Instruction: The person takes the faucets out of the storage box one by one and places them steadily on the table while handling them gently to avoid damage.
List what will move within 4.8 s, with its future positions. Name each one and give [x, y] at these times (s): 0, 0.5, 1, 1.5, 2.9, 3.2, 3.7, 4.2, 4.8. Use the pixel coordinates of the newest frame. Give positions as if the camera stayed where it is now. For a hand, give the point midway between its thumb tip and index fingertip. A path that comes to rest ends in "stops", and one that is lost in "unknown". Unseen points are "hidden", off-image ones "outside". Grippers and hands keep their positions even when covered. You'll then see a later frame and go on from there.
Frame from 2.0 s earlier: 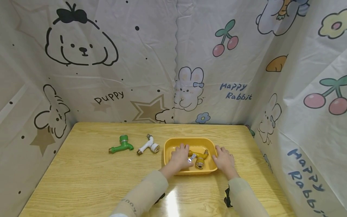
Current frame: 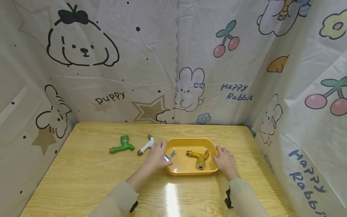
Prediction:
silver faucet: [167, 159] [159, 162] [154, 166] [152, 169] [151, 169] stops
left hand: [166, 151] [159, 154] [155, 156] [152, 160] [152, 162] [152, 162] [152, 162] [154, 154] [168, 145]

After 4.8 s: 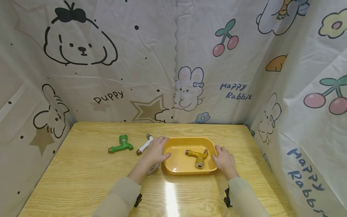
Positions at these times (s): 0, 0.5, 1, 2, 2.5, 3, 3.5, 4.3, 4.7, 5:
left hand: [167, 144] [179, 146] [188, 150] [198, 157] stops

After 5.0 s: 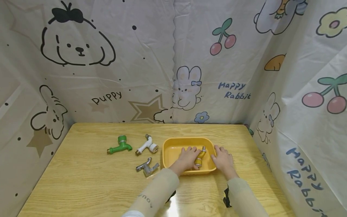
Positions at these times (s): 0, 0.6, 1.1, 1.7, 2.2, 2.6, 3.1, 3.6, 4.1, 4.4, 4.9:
yellow faucet: [199, 156] [198, 156] [195, 154] [186, 153] [173, 152] [163, 152] [151, 154] [137, 156] [127, 159] [123, 163] hidden
left hand: [195, 158] [195, 157] [191, 156] [183, 155] [171, 153] [162, 154] [150, 156] [137, 158] [128, 160] [124, 163] unknown

